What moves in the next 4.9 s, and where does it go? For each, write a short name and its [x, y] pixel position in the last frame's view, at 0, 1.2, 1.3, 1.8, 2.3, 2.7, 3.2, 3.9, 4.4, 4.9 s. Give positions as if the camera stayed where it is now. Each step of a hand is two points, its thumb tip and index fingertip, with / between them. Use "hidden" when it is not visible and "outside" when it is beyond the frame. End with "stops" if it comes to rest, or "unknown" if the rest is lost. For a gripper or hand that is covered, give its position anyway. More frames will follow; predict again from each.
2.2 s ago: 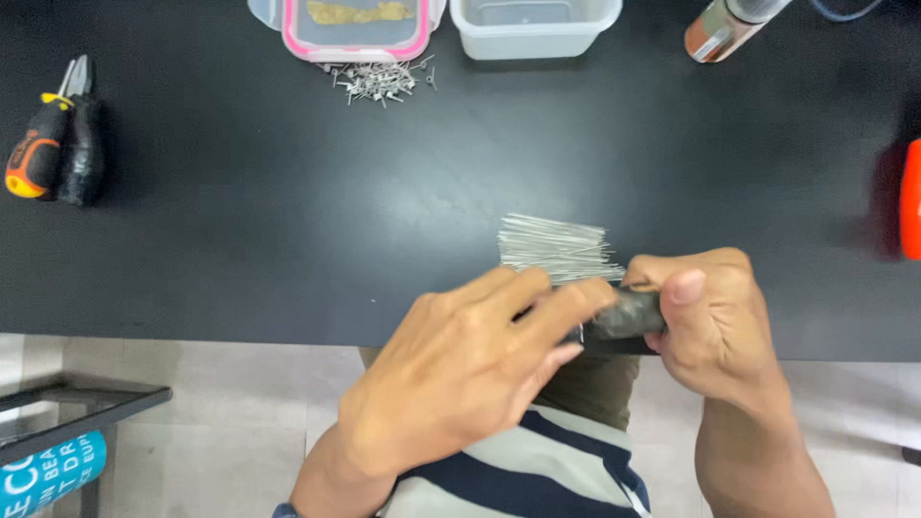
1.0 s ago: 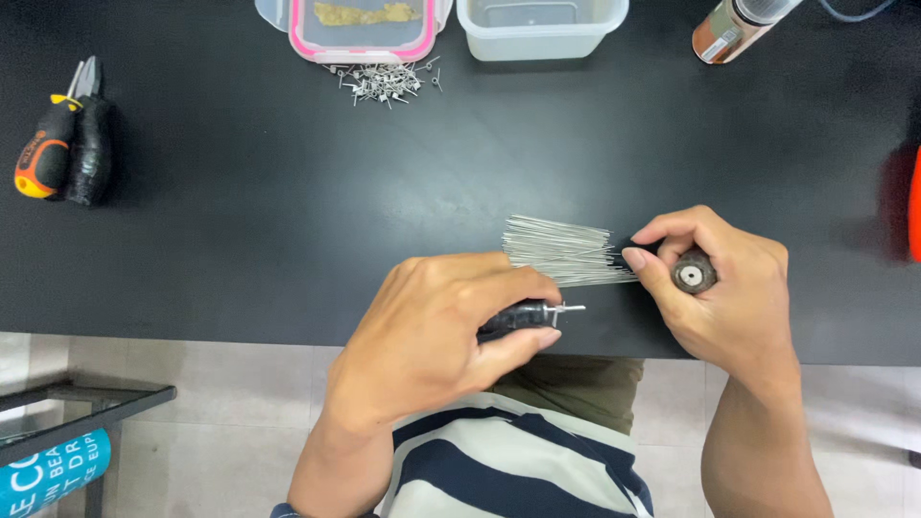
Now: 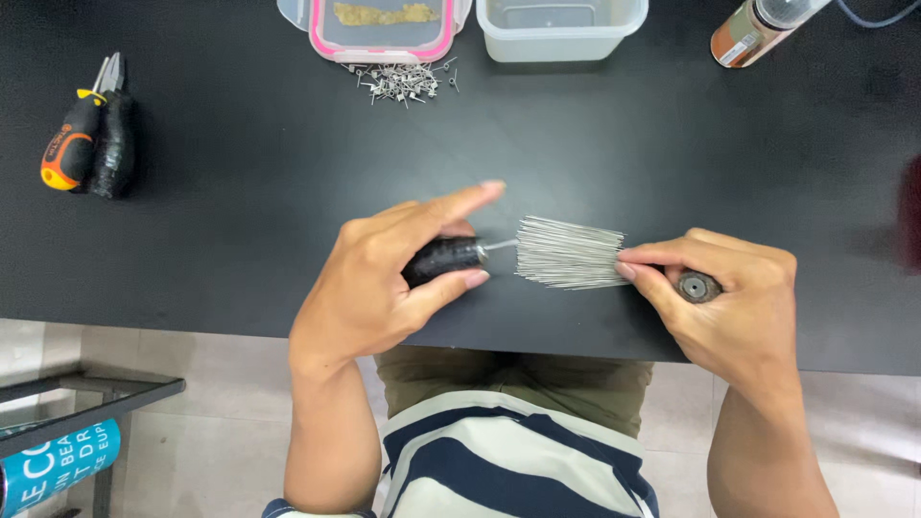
black taped tool with metal pin: [445, 258] [526, 375] [526, 376] [528, 377] [532, 348] [536, 330] [538, 330] [583, 337] [582, 333] [572, 333]
brown cylindrical winding tool: [698, 285] [725, 322] [724, 322] [726, 323] [671, 288] [656, 334] [629, 332] [638, 329] [641, 317] [632, 317]
thin silver wire: hidden [605, 364] [604, 365] [604, 363] [595, 309] [592, 284] [582, 284] [604, 330] [598, 332] [594, 344]
left hand: [484, 274]/[491, 193] [555, 416]/[602, 373] [556, 413]/[599, 377] [557, 415]/[597, 379] [568, 383]/[595, 322] [582, 355]/[591, 299] [580, 354]/[585, 301] [580, 363]/[636, 243] [577, 341]/[620, 296] [581, 347]/[589, 301]
right hand: [625, 255]/[624, 260] [638, 329]/[636, 328] [638, 329]/[637, 328] [638, 325]/[639, 327] [692, 302]/[692, 272] [633, 363]/[676, 329] [620, 351]/[665, 325] [648, 351]/[633, 304] [702, 304]/[629, 322] [633, 372]/[632, 296]

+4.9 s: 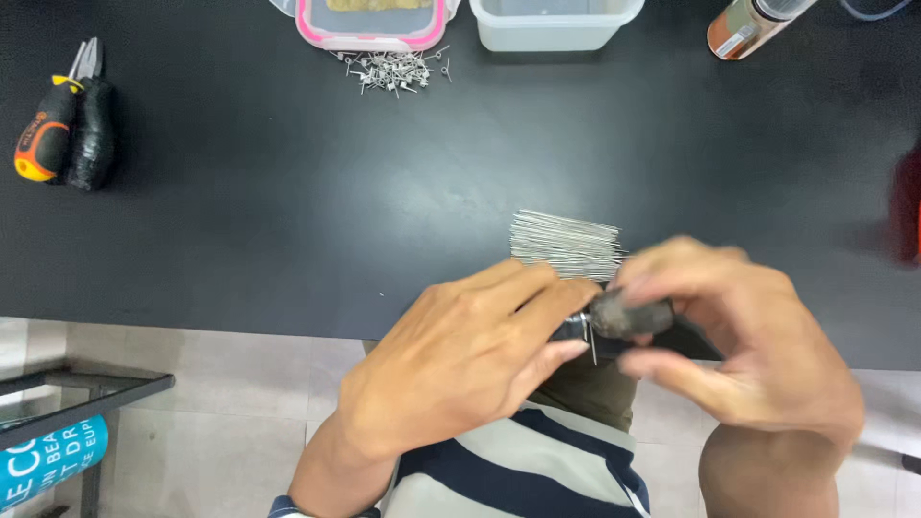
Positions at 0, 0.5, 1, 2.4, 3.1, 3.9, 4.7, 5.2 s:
black taped tool with metal pin: [570, 329] [572, 329] [529, 322] [438, 257] [524, 373] [524, 371] [524, 371] [521, 351]
brown cylindrical winding tool: [630, 314] [637, 316] [678, 303] [688, 282] [725, 321] [720, 325] [722, 329] [670, 300]
thin silver wire: [591, 341] [597, 331] [575, 312] hidden hidden hidden hidden hidden
thin silver wire: hidden hidden hidden hidden [595, 371] [593, 370] [590, 373] [601, 308]
left hand: [579, 344]/[587, 297] [581, 350]/[600, 268] [567, 360]/[582, 225] [480, 275]/[487, 184] [554, 410]/[617, 354] [552, 412]/[604, 362] [554, 414]/[600, 369] [559, 376]/[593, 332]
right hand: [630, 369]/[630, 292] [632, 348]/[615, 299] [669, 330]/[712, 276] [620, 252]/[619, 257] [636, 332]/[635, 330] [630, 326]/[631, 327] [631, 326]/[633, 328] [690, 310]/[663, 277]

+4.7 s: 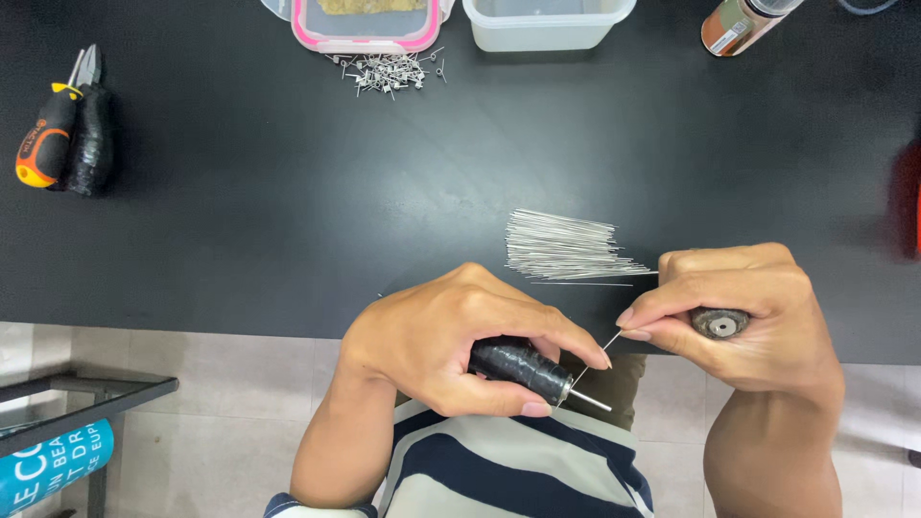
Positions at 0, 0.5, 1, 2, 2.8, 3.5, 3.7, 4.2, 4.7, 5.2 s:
black taped tool with metal pin: [521, 367] [518, 347] [522, 328] [581, 346] [575, 333] [571, 337] [573, 319] [533, 318] [494, 296] [375, 221]
brown cylindrical winding tool: [718, 322] [666, 294] [643, 331] [644, 337] [634, 314] [633, 325] [624, 307] [710, 259] [687, 280] [677, 284]
thin silver wire: [587, 368] [597, 303] [579, 293] [613, 375] [603, 359] [596, 344] [589, 311] [577, 311] [539, 293] hidden
left hand: [552, 409]/[596, 364] [555, 371]/[588, 327] [569, 354]/[581, 297] [585, 360]/[611, 302] [581, 349]/[620, 251] [577, 355]/[578, 310] [560, 330]/[622, 229] [565, 341]/[588, 241] [524, 308]/[530, 273] [410, 234]/[382, 115]
right hand: [628, 321]/[630, 323] [686, 304]/[660, 271] [628, 355]/[651, 336] [641, 398]/[661, 304] [630, 345]/[619, 290] [627, 344]/[619, 307] [657, 271]/[680, 329] [655, 245]/[669, 228] [622, 263]/[629, 245] [610, 263]/[613, 257]

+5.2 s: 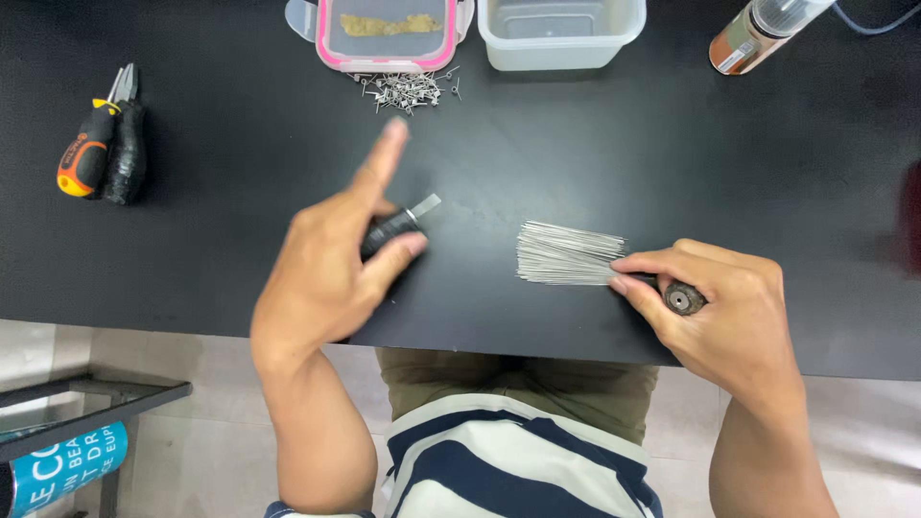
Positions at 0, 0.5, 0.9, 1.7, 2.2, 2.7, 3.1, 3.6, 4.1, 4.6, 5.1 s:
black taped tool with metal pin: [389, 232] [468, 315] [528, 376] [528, 375] [532, 377] [534, 334] [540, 334] [587, 362] [580, 344] [570, 332] [571, 332]
brown cylindrical winding tool: [682, 296] [766, 295] [728, 337] [722, 333] [720, 336] [660, 341] [632, 341] [652, 353] [641, 326] [634, 317] [633, 312]
thin silver wire: hidden [627, 292] [598, 383] [594, 379] [601, 372] [598, 280] [590, 283] [621, 414] [608, 378] [603, 345] [587, 330]
left hand: [421, 244]/[398, 132] [508, 341]/[533, 288] [555, 417]/[612, 352] [563, 417]/[603, 376] [563, 421]/[602, 380] [580, 364]/[591, 308] [580, 360]/[590, 309] [596, 376]/[627, 309] [586, 358]/[611, 302] [576, 353]/[608, 247] [564, 346]/[598, 302]
right hand: [615, 275]/[618, 270] [660, 278]/[668, 280] [637, 346]/[636, 345] [634, 340]/[631, 339] [632, 344]/[633, 342] [644, 374]/[682, 324] [631, 364]/[658, 344] [715, 321]/[670, 372] [669, 389]/[645, 269] [639, 343]/[624, 297] [687, 286]/[671, 345]

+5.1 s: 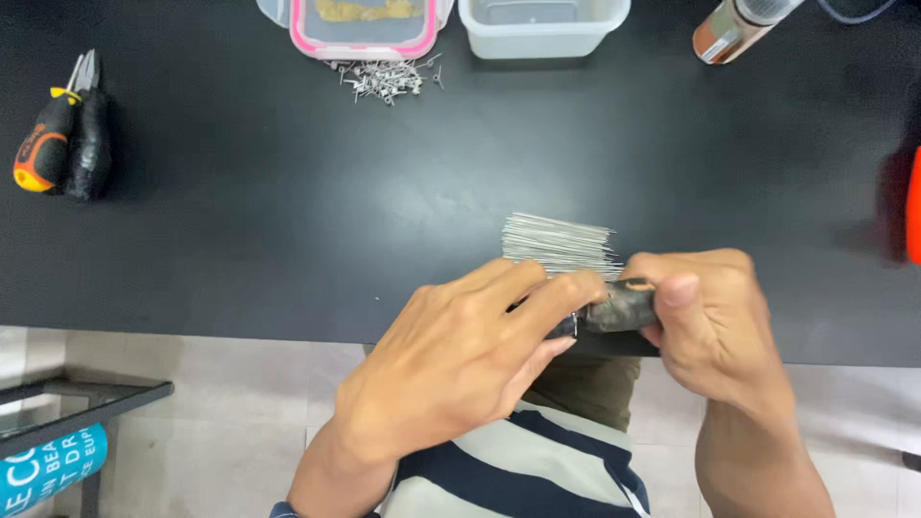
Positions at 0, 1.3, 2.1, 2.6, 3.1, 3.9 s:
black taped tool with metal pin: [560, 327] [499, 304] [424, 263] [502, 366] [516, 374] [530, 337]
brown cylindrical winding tool: [622, 305] [681, 277] [681, 288] [756, 324] [719, 325] [661, 339]
thin silver wire: [576, 324] [538, 304] hidden hidden hidden hidden
thin silver wire: hidden hidden hidden [614, 378] [590, 376] [593, 275]
left hand: [553, 340]/[587, 296] [525, 320]/[535, 273] [467, 278]/[474, 194] [538, 404]/[585, 350] [551, 421]/[597, 366] [582, 363]/[588, 302]
right hand: [677, 279]/[659, 337] [622, 255]/[623, 243] [613, 257]/[611, 262] [655, 334]/[660, 328] [631, 332]/[630, 331] [631, 371]/[683, 321]

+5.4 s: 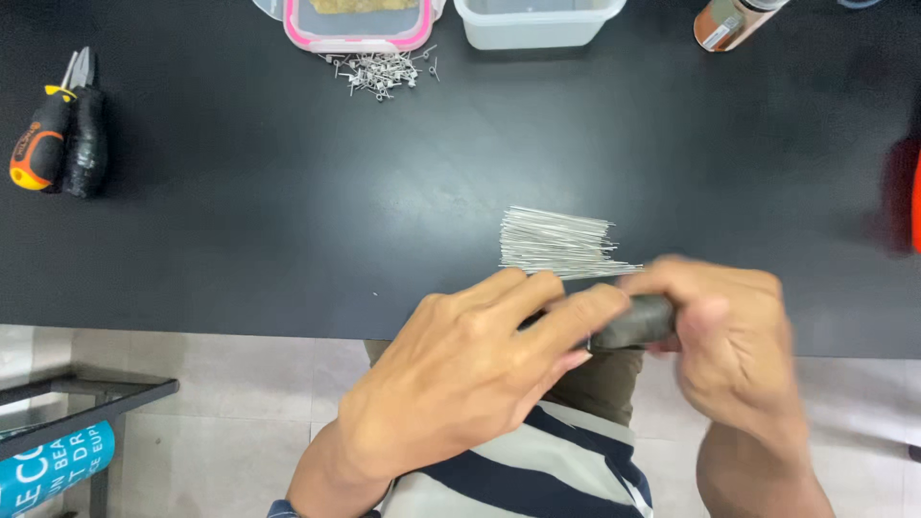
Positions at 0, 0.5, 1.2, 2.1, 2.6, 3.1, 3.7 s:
black taped tool with metal pin: [576, 341] [569, 335] [573, 338] [516, 315] [488, 300] [350, 199] [436, 268]
brown cylindrical winding tool: [633, 321] [632, 322] [635, 320] [703, 270] [689, 273] [674, 281] [708, 275]
thin silver wire: [590, 342] [593, 360] [597, 342] [556, 302] [531, 290] [394, 123] hidden
left hand: [570, 341]/[611, 302] [577, 354]/[590, 297] [577, 354]/[576, 310] [552, 328]/[553, 274] [513, 307]/[525, 278] [367, 212]/[359, 98] [478, 287]/[489, 240]
right hand: [704, 305]/[615, 308] [631, 351]/[626, 303] [635, 388]/[630, 282] [639, 247]/[647, 236] [626, 250]/[629, 245] [596, 280]/[608, 242] [631, 249]/[631, 257]

